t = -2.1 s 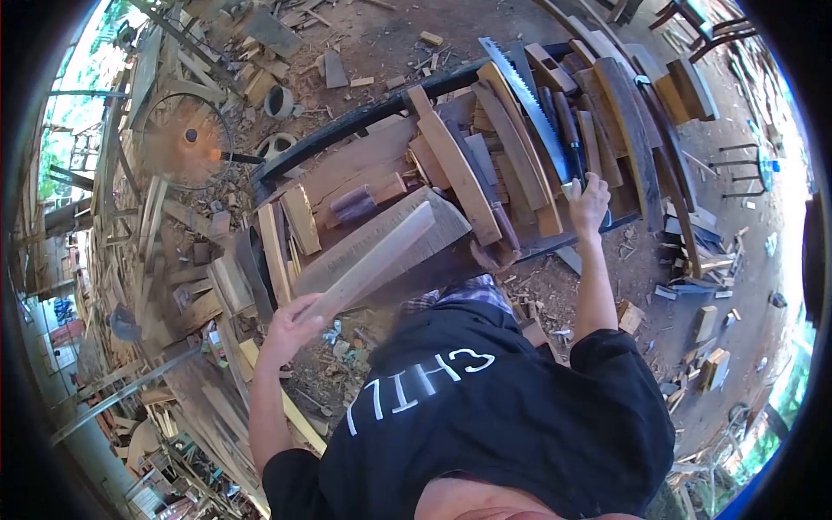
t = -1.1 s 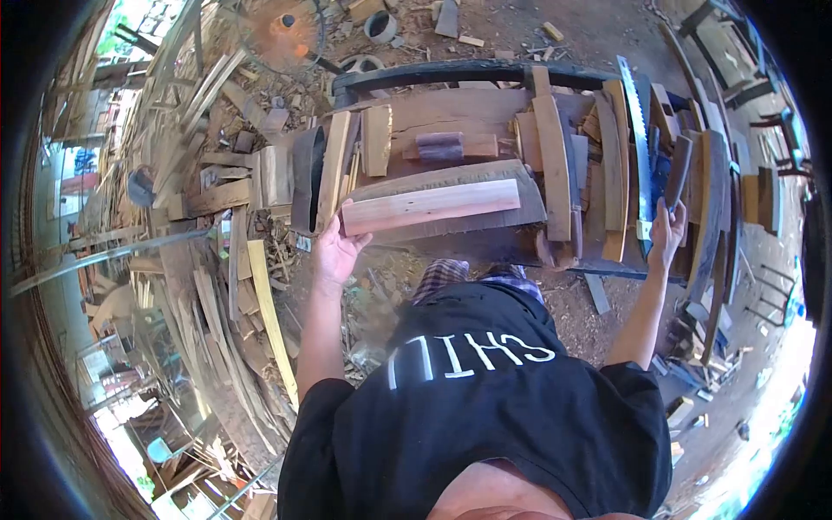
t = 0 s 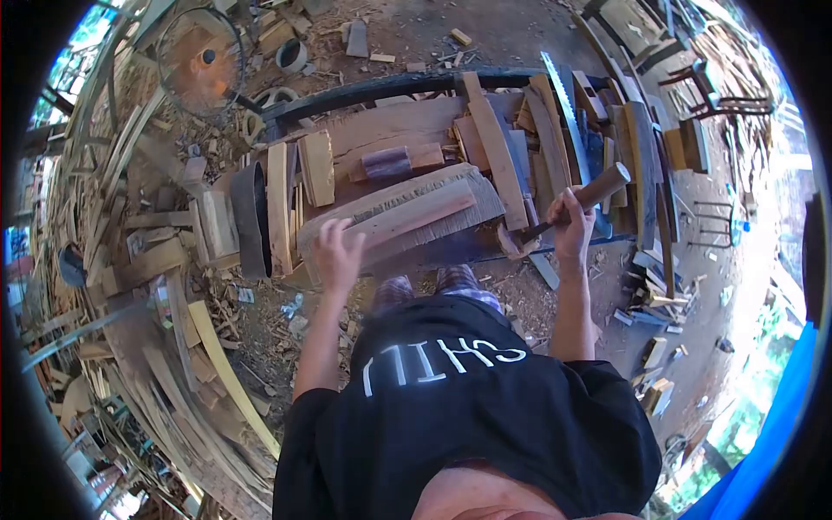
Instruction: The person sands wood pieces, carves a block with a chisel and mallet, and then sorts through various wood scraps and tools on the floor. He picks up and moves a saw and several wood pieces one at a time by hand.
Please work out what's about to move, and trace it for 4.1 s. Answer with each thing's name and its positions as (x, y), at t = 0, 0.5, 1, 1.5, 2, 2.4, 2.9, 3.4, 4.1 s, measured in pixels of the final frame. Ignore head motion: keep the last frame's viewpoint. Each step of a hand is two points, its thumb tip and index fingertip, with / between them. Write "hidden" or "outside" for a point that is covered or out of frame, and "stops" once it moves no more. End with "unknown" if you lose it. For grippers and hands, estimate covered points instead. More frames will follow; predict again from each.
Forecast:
pale pinkish wooden slat: (403, 218) (403, 221) (409, 215) (417, 213) (430, 224) stops
wooden-handled chisel: (572, 205) (552, 192) (536, 175) (568, 188) (600, 197) (585, 196) (568, 186) stops
left hand: (363, 237)/(347, 221) (451, 217)/(442, 184) (452, 215)/(444, 183) (461, 214)/(452, 181) (470, 221)/(476, 207) stops
right hand: (567, 191)/(570, 195) (544, 172)/(548, 180) (516, 155)/(522, 164) (550, 173)/(554, 182) (584, 179)/(584, 188) (559, 176)/(564, 186) (548, 171)/(551, 179) stops

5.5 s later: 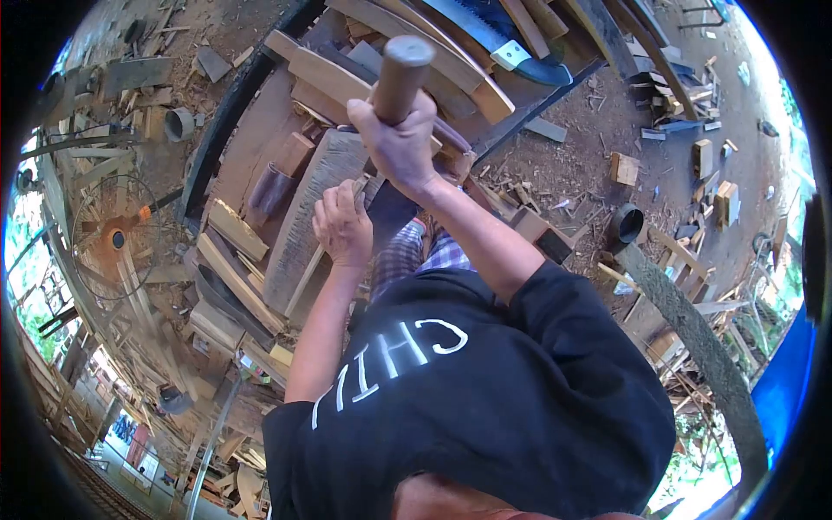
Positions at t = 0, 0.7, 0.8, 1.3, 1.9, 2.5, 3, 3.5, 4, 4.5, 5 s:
pale pinkish wooden slat: (321, 251) (311, 245) (311, 245) (307, 239) (308, 238) (310, 238) (310, 244) (295, 274) (285, 287) (228, 367) (210, 366)
wooden-handled chisel: (390, 110) (485, 114) (485, 112) (495, 114) (475, 88) (347, 156) (313, 222) (337, 228) (348, 235) (353, 263) (327, 275)
left hand: (360, 195)/(350, 181) (356, 186)/(336, 155) (355, 182)/(345, 155) (357, 170)/(351, 160) (379, 198)/(362, 182) (329, 246)/(286, 241) (324, 265)/(293, 258) (314, 310)/(284, 313) (286, 334)/(286, 327) (213, 388)/(213, 378) (190, 372)/(182, 360)
right hand: (354, 101)/(370, 111) (455, 93)/(469, 102) (455, 93)/(469, 102) (459, 100)/(475, 106) (440, 72)/(462, 73) (319, 144)/(336, 126) (288, 182)/(299, 169) (307, 228)/(327, 215) (319, 232)/(336, 225) (325, 256)/(338, 253) (297, 272)/(311, 263)

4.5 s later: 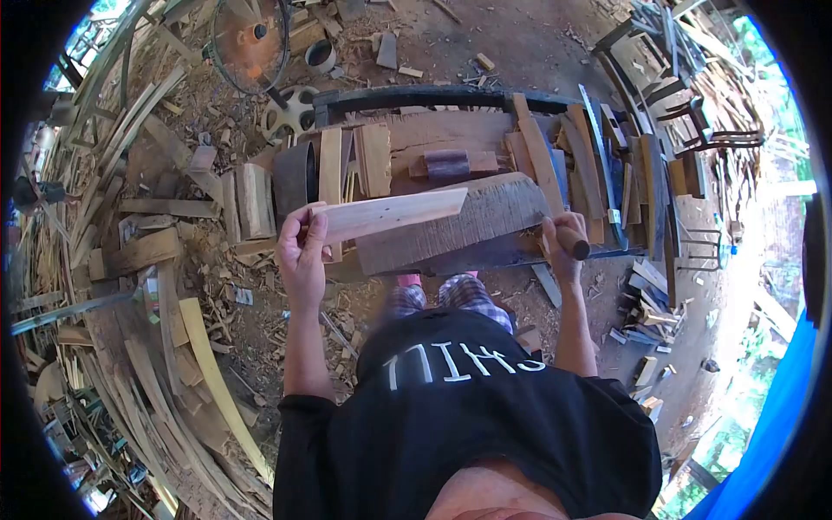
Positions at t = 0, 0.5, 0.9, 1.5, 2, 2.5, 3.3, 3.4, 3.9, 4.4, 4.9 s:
pale pinkish wooden slat: (387, 213) (436, 184) (502, 175) (537, 180) (537, 177) (548, 182) (545, 189) (546, 191) stops
wooden-handled chisel: (564, 235) (590, 221) (617, 206) (609, 164) (559, 167) (580, 163) (619, 165) (590, 164) (569, 168) (587, 170) (581, 171)
left hand: (318, 214)/(322, 209) (404, 161)/(396, 147) (496, 147)/(489, 124) (542, 146)/(531, 137) (534, 150)/(524, 140) (544, 154)/(539, 167) (538, 162)/(533, 168) (539, 163)/(534, 170) (540, 162)/(535, 171) stops
right hand: (547, 221)/(556, 226) (573, 207)/(577, 211) (602, 183)/(603, 195) (596, 135)/(598, 149) (539, 141)/(546, 153) (561, 138)/(568, 151) (604, 135)/(607, 147) (575, 135)/(578, 147) (555, 140)/(561, 151) (573, 144)/(578, 156) (568, 142)/(574, 151)

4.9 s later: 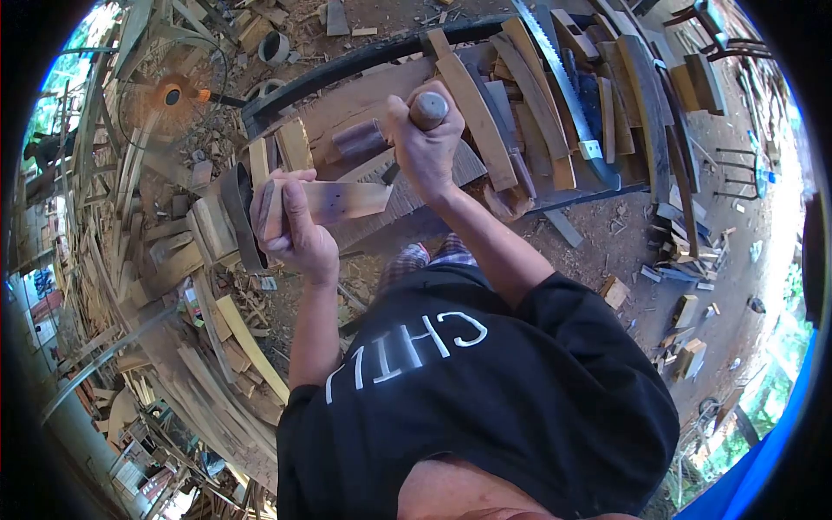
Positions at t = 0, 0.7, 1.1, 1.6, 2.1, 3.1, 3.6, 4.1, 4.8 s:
pale pinkish wooden slat: (330, 201) (323, 200) (343, 164) (367, 172) (369, 186) (387, 178) (378, 182) (317, 198) (316, 197)
wooden-handled chisel: (416, 134) (495, 128) (465, 155) (556, 177) (604, 100) (592, 93) hidden hidden hidden
long dark metal file: (507, 135) (507, 135) (507, 135) (507, 135) (507, 135) (506, 130) (511, 125) (451, 145) (408, 127)
left hand: (289, 177)/(309, 180) (360, 188)/(360, 183) (371, 179)/(370, 168) (387, 179)/(383, 173) (381, 187)/(362, 188) (386, 206)/(370, 168) (383, 206)/(364, 173) (329, 221)/(301, 207) (323, 215)/(299, 202)
right hand: (393, 100)/(407, 108) (492, 89)/(506, 101) (437, 150)/(450, 151) (530, 155)/(544, 159) (588, 104)/(607, 101) (516, 159)/(525, 157) (516, 158)/(520, 153) (466, 182)/(473, 180) (421, 175)/(431, 175)

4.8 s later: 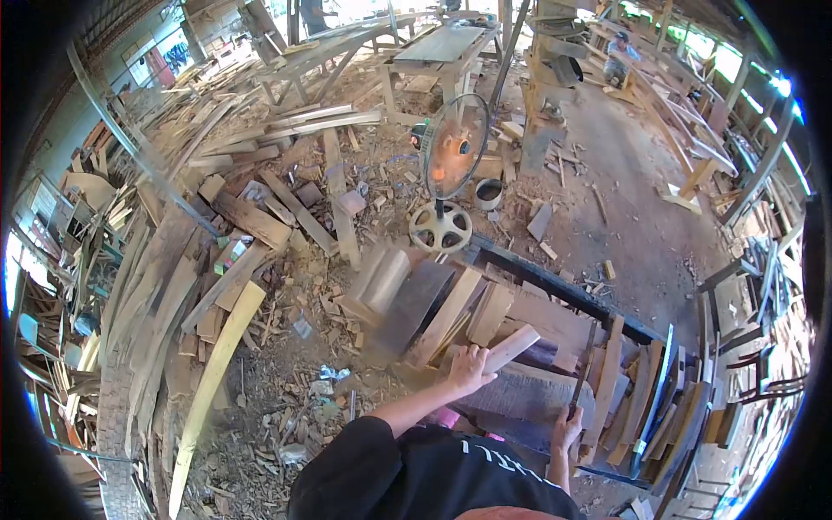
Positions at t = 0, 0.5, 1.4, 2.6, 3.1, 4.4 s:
dark gray sanding belt loop: (412, 309) (412, 309) (384, 280) (370, 256) (374, 256) (390, 264)
left hand: (492, 377)/(486, 353) (422, 327)/(413, 305) (356, 289)/(357, 274) (371, 266)/(355, 232) (377, 268)/(362, 227) (370, 262)/(371, 245)

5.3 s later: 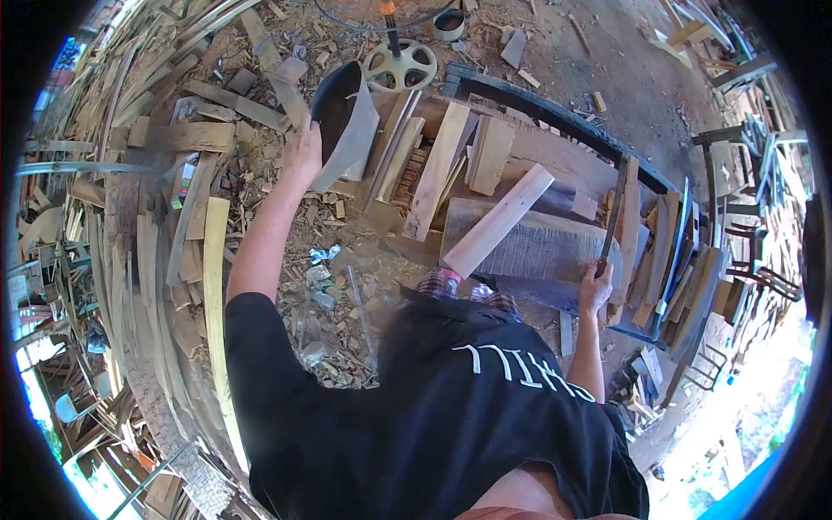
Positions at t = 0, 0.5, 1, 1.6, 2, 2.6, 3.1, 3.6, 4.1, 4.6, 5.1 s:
pale pinkish wooden slat: (499, 220) (499, 220) (499, 220) (504, 219) (487, 175) (394, 148) stops
long dark metal file: (612, 221) (612, 221) (612, 223) (614, 222) (615, 223) (614, 222) (615, 224) (617, 248) (663, 301) (671, 266) (674, 288)
yellowish wooden slat: (435, 170) (435, 170) (435, 170) (435, 170) (435, 170) (435, 170) (435, 151) (530, 195) (583, 185) stops
curved gray-brown wooden slat: (655, 251) (655, 251) (655, 251) (655, 251) (655, 251) (655, 251) (655, 251) (655, 251) (655, 251) (652, 248) (638, 259)
left hand: (310, 142)/(313, 128) (336, 142)/(309, 114) (358, 154)/(329, 113) (505, 217)/(496, 185) (490, 192)/(485, 167) (446, 164)/(428, 135) (443, 147)/(440, 147) (516, 210)/(511, 178) (556, 196)/(562, 168) (588, 215)/(592, 191) (658, 282)/(649, 279)
right hand: (595, 262)/(599, 265) (595, 262)/(599, 266) (595, 262)/(600, 266) (595, 262)/(599, 265) (595, 262)/(599, 265) (596, 262)/(599, 268) (598, 262)/(600, 270) (595, 292)/(598, 295) (644, 331)/(650, 331) (651, 296)/(662, 297) (652, 318)/(644, 319)

